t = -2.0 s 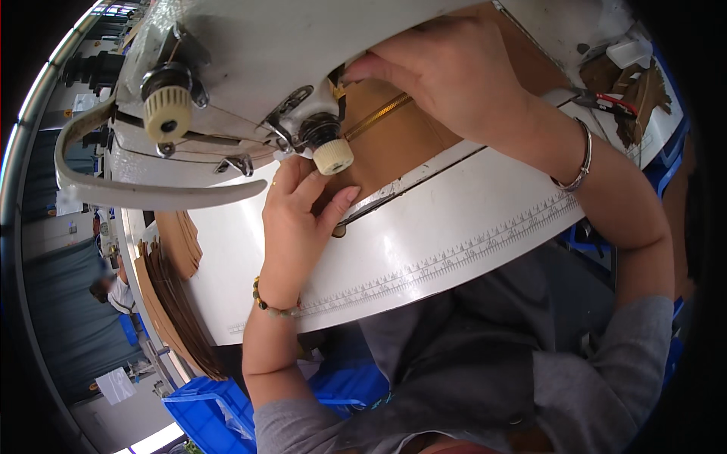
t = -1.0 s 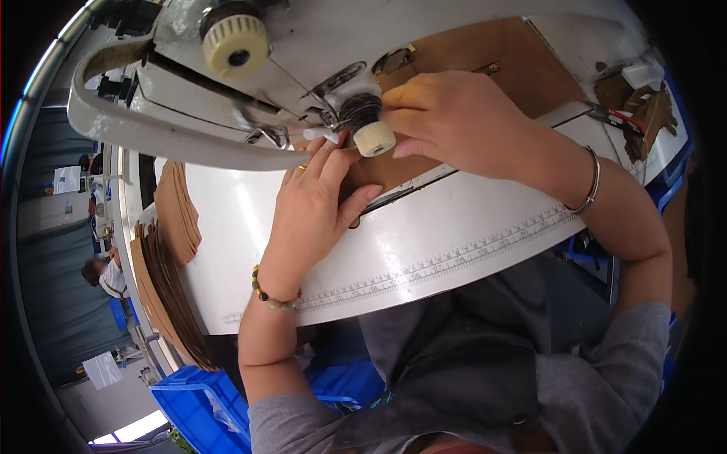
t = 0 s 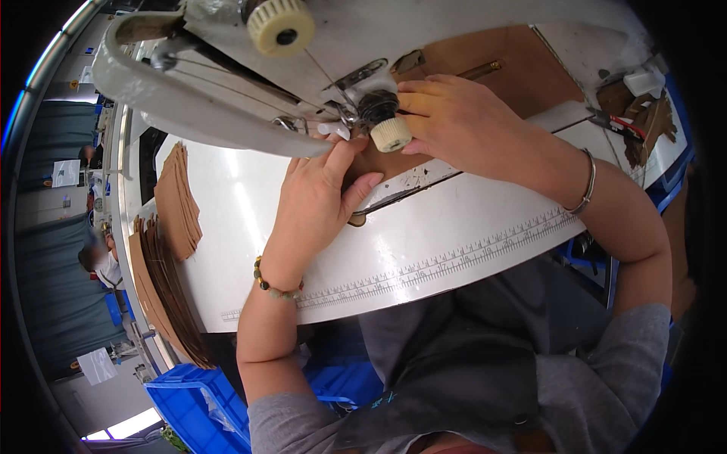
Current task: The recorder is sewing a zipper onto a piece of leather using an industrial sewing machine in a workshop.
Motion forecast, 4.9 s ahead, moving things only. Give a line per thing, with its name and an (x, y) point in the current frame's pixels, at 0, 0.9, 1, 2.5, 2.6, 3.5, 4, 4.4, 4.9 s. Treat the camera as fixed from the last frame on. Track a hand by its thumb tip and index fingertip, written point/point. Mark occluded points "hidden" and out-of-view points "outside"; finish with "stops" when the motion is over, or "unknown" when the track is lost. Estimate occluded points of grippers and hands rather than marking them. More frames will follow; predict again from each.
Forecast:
brown leather panel with gold zipper: (471, 73) (473, 73) (473, 72) (456, 219) (456, 220) (455, 215) (455, 222) (452, 217) (455, 214)
left hand: (380, 176)/(361, 141) (374, 175)/(364, 144) (374, 174)/(363, 144) (413, 220)/(372, 154) (414, 220)/(372, 154) (416, 216)/(378, 149) (412, 221)/(381, 149) (409, 216)/(380, 147) (409, 210)/(378, 147)
right hand: (409, 149)/(393, 119) (411, 150)/(392, 117) (410, 150)/(392, 117) (428, 200)/(402, 154) (429, 200)/(402, 154) (435, 199)/(400, 128) (433, 220)/(399, 140) stops

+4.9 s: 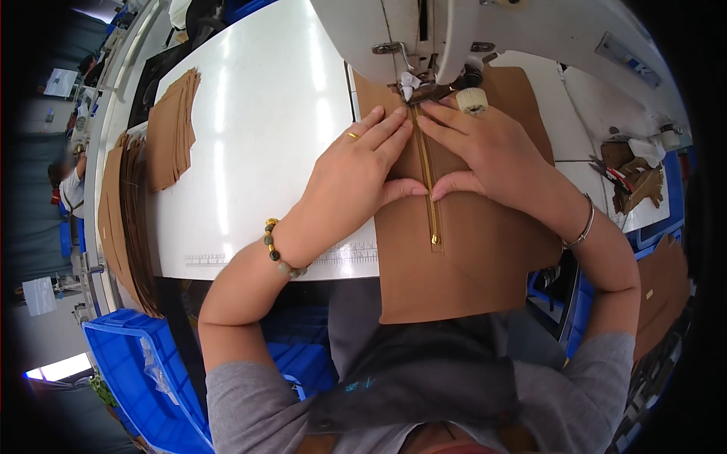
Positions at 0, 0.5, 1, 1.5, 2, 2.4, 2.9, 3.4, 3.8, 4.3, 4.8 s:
brown leather panel with gold zipper: (459, 204) (462, 174) (462, 179) (474, 176) (488, 172) (488, 169) (483, 173) (453, 179) (453, 178) (454, 144) (453, 144)
left hand: (417, 191)/(406, 125) (339, 222)/(346, 183) (404, 260)/(420, 234) (431, 260)/(431, 243) (430, 262)/(434, 242) (432, 265)/(428, 252) (424, 273)/(430, 244) (405, 295)/(417, 270) (378, 245)/(367, 211) (416, 257)/(406, 178) (415, 258)/(414, 181)
right hand: (435, 200)/(426, 123) (456, 290)/(435, 249) unknown

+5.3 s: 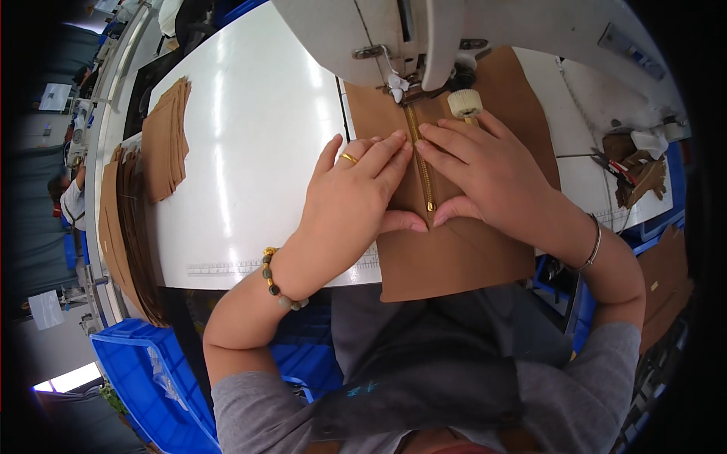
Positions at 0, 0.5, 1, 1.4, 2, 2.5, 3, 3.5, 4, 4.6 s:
brown leather panel with gold zipper: (443, 187) (436, 154) (433, 125) (435, 123) (424, 146) (450, 145) (427, 146) (423, 140) (424, 138) (436, 136)
left hand: (413, 226)/(404, 146) (410, 190)/(397, 111) (410, 218)/(401, 156) (414, 227)/(414, 165) (401, 175)/(396, 118) (406, 176)/(398, 123) (412, 175)/(404, 122) (413, 165)/(405, 114) (412, 163)/(402, 111) (401, 154)/(394, 121)
right hand: (437, 221)/(426, 142) (431, 185)/(417, 113) (442, 211)/(433, 160) (444, 211)/(435, 161) (423, 167)/(419, 116) (441, 119)/(428, 111) (434, 179)/(423, 127) (434, 171)/(424, 117) (434, 167)/(426, 116) (456, 169)/(458, 134)

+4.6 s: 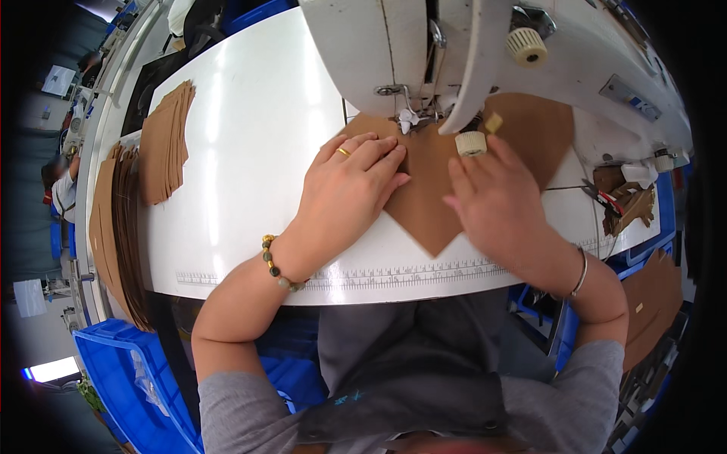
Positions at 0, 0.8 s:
brown leather panel with gold zipper: (437, 165) (486, 181)
left hand: (402, 180)/(398, 147) (419, 207)/(406, 149)

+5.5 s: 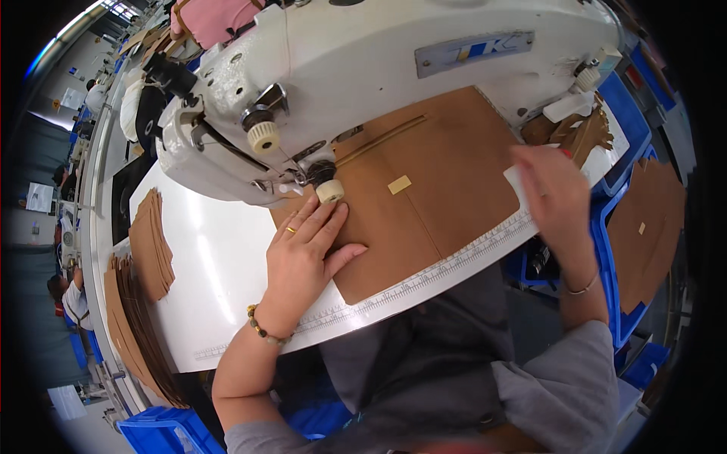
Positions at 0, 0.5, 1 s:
brown leather panel with gold zipper: (400, 176) (417, 287) hidden
left hand: (358, 249)/(341, 208) (384, 359)/(369, 317) unknown
right hand: (522, 168)/(518, 151) (576, 144)/(569, 125) (389, 231)/(380, 220)

